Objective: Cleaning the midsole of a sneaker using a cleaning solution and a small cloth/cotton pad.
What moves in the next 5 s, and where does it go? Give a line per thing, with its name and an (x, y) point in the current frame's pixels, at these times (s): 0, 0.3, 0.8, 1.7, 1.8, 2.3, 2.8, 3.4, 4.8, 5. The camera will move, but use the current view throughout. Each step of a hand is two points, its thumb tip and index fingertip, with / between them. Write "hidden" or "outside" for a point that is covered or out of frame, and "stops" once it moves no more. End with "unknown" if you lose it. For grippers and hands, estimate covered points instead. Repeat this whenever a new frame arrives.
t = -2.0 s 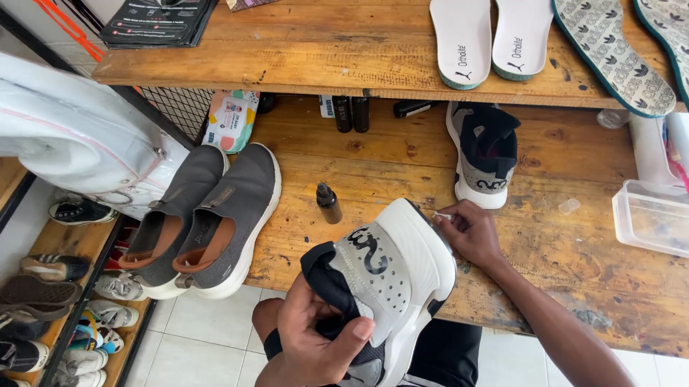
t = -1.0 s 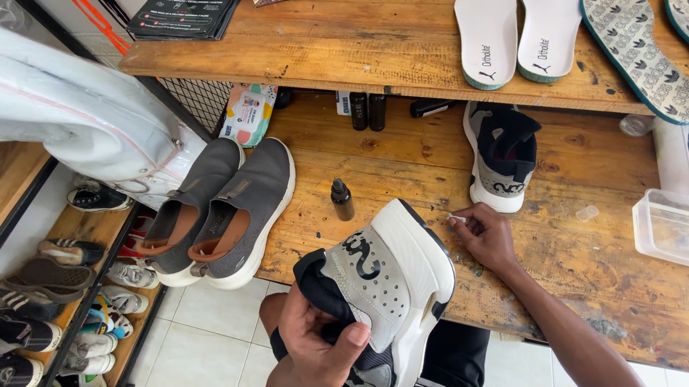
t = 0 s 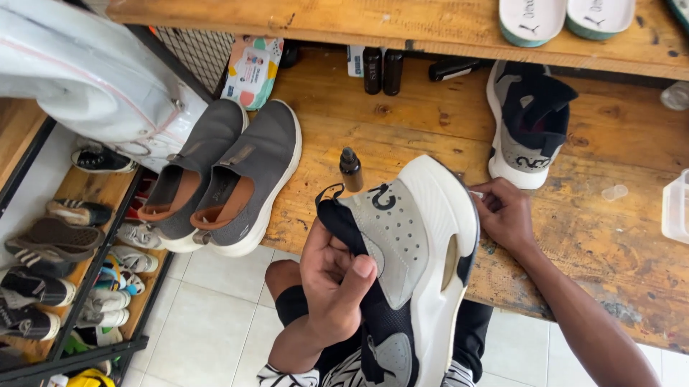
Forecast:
black and grey sneaker with white sole: (409, 285) (403, 275) (425, 263) (426, 233) (427, 228) (427, 226) (426, 223) (426, 225) stops
small white cotton wad: (475, 193) (472, 193) (474, 191) (477, 186) (482, 179) (466, 180) hidden hidden hidden hidden
left hand: (369, 257)/(362, 230) (359, 243)/(353, 213) (397, 207)/(393, 193) (424, 168)/(417, 167) (427, 169)/(419, 166) (437, 174)/(423, 165) stops
right hand: (468, 193)/(469, 189) (470, 194)/(469, 191) (471, 197)/(477, 192) (476, 186)/(476, 182) (485, 180)/(483, 174) (472, 178)/(464, 179) (468, 190)/(462, 194) (469, 191)/(458, 188) (472, 174)/(472, 166) (466, 167)/(466, 165)

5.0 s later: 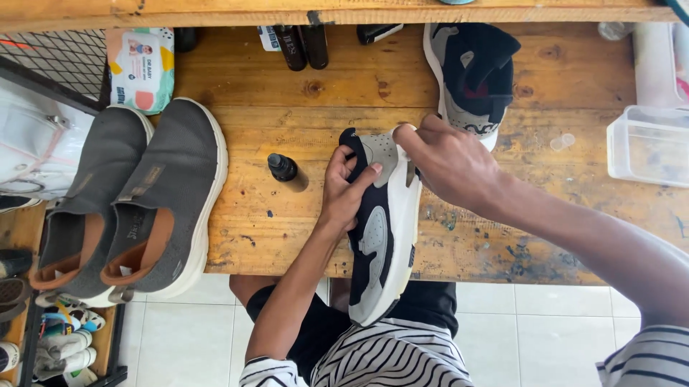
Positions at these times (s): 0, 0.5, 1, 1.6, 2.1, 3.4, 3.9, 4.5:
black and grey sneaker with white sole: (383, 224) (383, 282) (379, 298) (366, 293) (366, 287) (351, 287) (347, 289) (361, 295)
small white cotton wad: hidden (459, 243) (440, 312) (428, 300) hidden (403, 298) (415, 330) (446, 324)
left hand: (382, 165)/(367, 152) (368, 273)/(332, 219) (386, 340)/(321, 273) (389, 347)/(320, 293) (393, 338)/(335, 290) (366, 327)/(298, 283) (333, 317)/(292, 266) (341, 301)/(333, 238)
right hand: (414, 150)/(413, 149) (464, 259)/(461, 253) (464, 335)/(453, 316) (449, 307)/(438, 295) (442, 298)/(426, 288) (418, 311)/(408, 303) (439, 344)/(423, 320) (455, 333)/(458, 317)

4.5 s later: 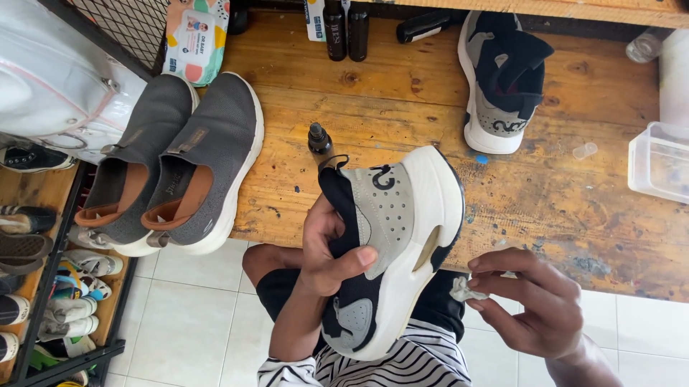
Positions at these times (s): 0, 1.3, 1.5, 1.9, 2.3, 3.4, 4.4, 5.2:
black and grey sneaker with white sole: (390, 247) (386, 202) (385, 198) (381, 189) (379, 182) (384, 192) (397, 213) (402, 191)
small white cotton wad: (464, 289) (457, 253) (444, 236) (414, 205) (409, 195) hidden (466, 221) (459, 204)
left hand: (372, 248)/(368, 195) (422, 167)/(421, 141) (421, 161)/(419, 133) (416, 156)/(413, 130) (411, 152)/(409, 127) (419, 162)/(419, 134) (450, 174)/(440, 149) (398, 259)/(387, 224)
right hand: (472, 298)/(476, 284) (461, 261)/(463, 253) (449, 243)/(447, 238) (417, 208)/(419, 201) (410, 196)/(412, 193) (396, 233)/(392, 234) (468, 222)/(470, 217) (463, 206)/(463, 199)

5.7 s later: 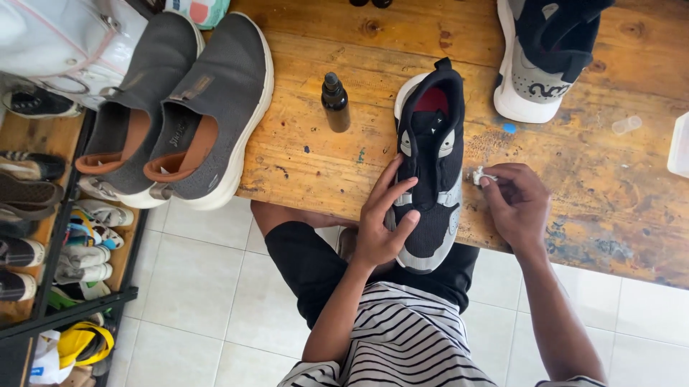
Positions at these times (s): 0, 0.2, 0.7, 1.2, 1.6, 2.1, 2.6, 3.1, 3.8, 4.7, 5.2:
black and grey sneaker with white sole: (428, 167) (434, 166) (441, 172) stops
small white cotton wad: (479, 176) (477, 175) (474, 176) (511, 134) (572, 61) outside (573, 2) outside outside stops
small dark spray bottle: (335, 103) (335, 103) (335, 103) (329, 94) (483, 54) (506, 29) (499, 25) outside (503, 34) stops
left hand: (418, 211)/(418, 178) (419, 210)/(418, 177) (381, 186)/(370, 161) (340, 73)/(337, 74) (563, 37)/(520, 91) outside/(536, 63) outside/(594, 32) outside outside/(548, 37) outside/(534, 35) outside/(528, 37)
right hand: (484, 177)/(485, 169) (482, 175)/(484, 169) (478, 181)/(480, 176) (522, 133)/(514, 131) (583, 81)/(591, 47) (583, 3)/outside (585, 14)/outside outside outside outside outside

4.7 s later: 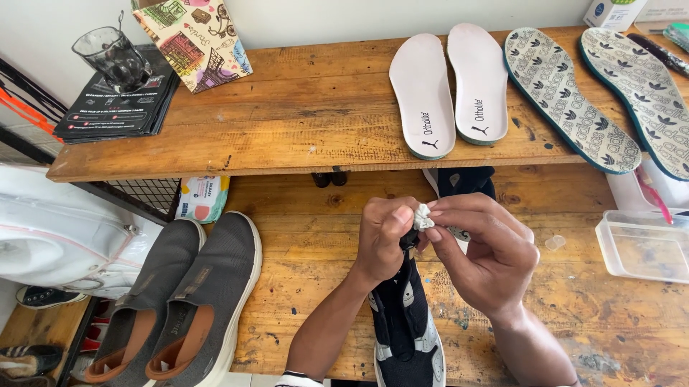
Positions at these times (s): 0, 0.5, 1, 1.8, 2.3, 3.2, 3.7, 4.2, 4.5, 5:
small white cotton wad: (423, 217) (423, 216) (423, 216) (422, 216) (422, 216) (422, 217) (421, 218) (420, 218) (432, 224) (475, 285)
small dark spray bottle: (409, 238) (410, 237) (409, 237) (408, 237) (408, 238) (408, 239) (408, 239) (406, 240) (402, 236) (310, 241)
left hand: (409, 208)/(427, 237) (409, 208)/(424, 239) (408, 207)/(425, 237) (409, 207)/(422, 238) (409, 209)/(424, 240) (407, 210)/(424, 239) (408, 209)/(420, 242) (408, 210)/(423, 240) (398, 226)/(423, 240) (329, 229)/(321, 234)
right hand: (426, 227)/(434, 218) (428, 225)/(434, 217) (427, 225)/(433, 218) (427, 224)/(433, 217) (429, 225)/(432, 217) (427, 224)/(431, 218) (426, 225)/(430, 218) (424, 226)/(428, 219) (438, 230)/(444, 223) (482, 293)/(490, 284)

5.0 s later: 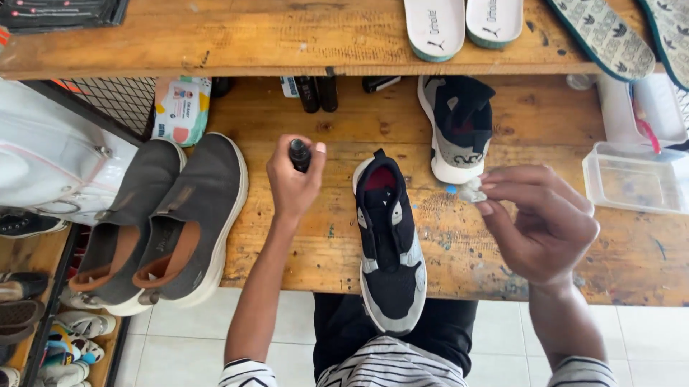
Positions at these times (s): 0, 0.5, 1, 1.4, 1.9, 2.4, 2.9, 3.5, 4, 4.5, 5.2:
black and grey sneaker with white sole: (389, 242) (389, 242) (389, 242) (389, 242) (386, 236) (389, 231) (389, 220) (389, 214) stops
small white cotton wad: (472, 190) (502, 228) (494, 235) (495, 240) (498, 246) (488, 245) (442, 234) (418, 208) (411, 230) (416, 215) (412, 237)
small dark spray bottle: (300, 156) (284, 148) (266, 139) stops
left hand: (320, 145)/(311, 150) (303, 139)/(290, 144) (288, 132)/(269, 125) (296, 193)/(259, 169) (433, 261)/(405, 204) (390, 243)/(362, 183) (385, 230)/(357, 170) (394, 233)/(365, 176) stops
right hand: (478, 198)/(487, 189) (506, 235)/(509, 228) (497, 241)/(499, 234) (502, 244)/(505, 239) (504, 251)/(506, 246) (493, 251)/(495, 245) (448, 237)/(448, 230) (422, 210)/(418, 209) (423, 232)/(411, 237) (432, 219)/(419, 224) (429, 236)/(413, 245)

